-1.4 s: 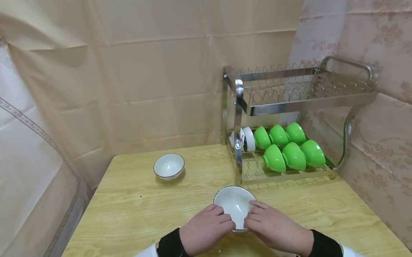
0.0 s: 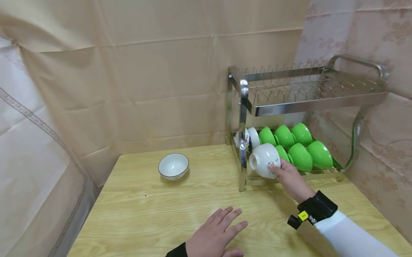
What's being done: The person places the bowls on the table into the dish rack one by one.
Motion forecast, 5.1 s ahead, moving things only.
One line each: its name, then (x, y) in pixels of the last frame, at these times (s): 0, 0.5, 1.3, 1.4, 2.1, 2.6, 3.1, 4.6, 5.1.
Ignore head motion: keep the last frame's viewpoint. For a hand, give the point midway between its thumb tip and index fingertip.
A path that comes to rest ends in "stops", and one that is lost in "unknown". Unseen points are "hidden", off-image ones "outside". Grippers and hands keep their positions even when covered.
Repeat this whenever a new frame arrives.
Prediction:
white bowl with orange flowers: (173, 166) (173, 166) (173, 166) (173, 166) (173, 166) (173, 166) (173, 166) (176, 171) (207, 198)
left hand: (246, 238) (244, 236) (243, 237) (244, 237) (233, 225) (219, 213) (213, 204) (181, 186) (204, 217)
right hand: (269, 161) (265, 161) (265, 160) (266, 160) (281, 166) (262, 198) (258, 209) (259, 216) (250, 219)

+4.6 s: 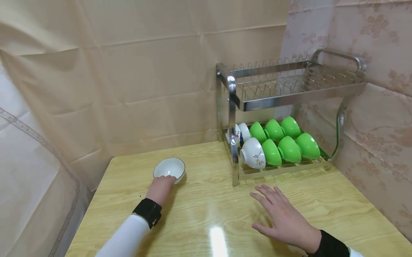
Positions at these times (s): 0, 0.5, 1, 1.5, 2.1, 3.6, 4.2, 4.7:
white bowl with orange flowers: (169, 171) (201, 194) (226, 210) (232, 209) (259, 181) (250, 151) (246, 154) (246, 155)
left hand: (175, 185) (200, 214) (223, 233) (229, 228) (232, 220) (227, 229) (225, 230) (226, 232)
right hand: (252, 209) (243, 213) (241, 228) (246, 229) (270, 189) (258, 144) (248, 150) (250, 149)

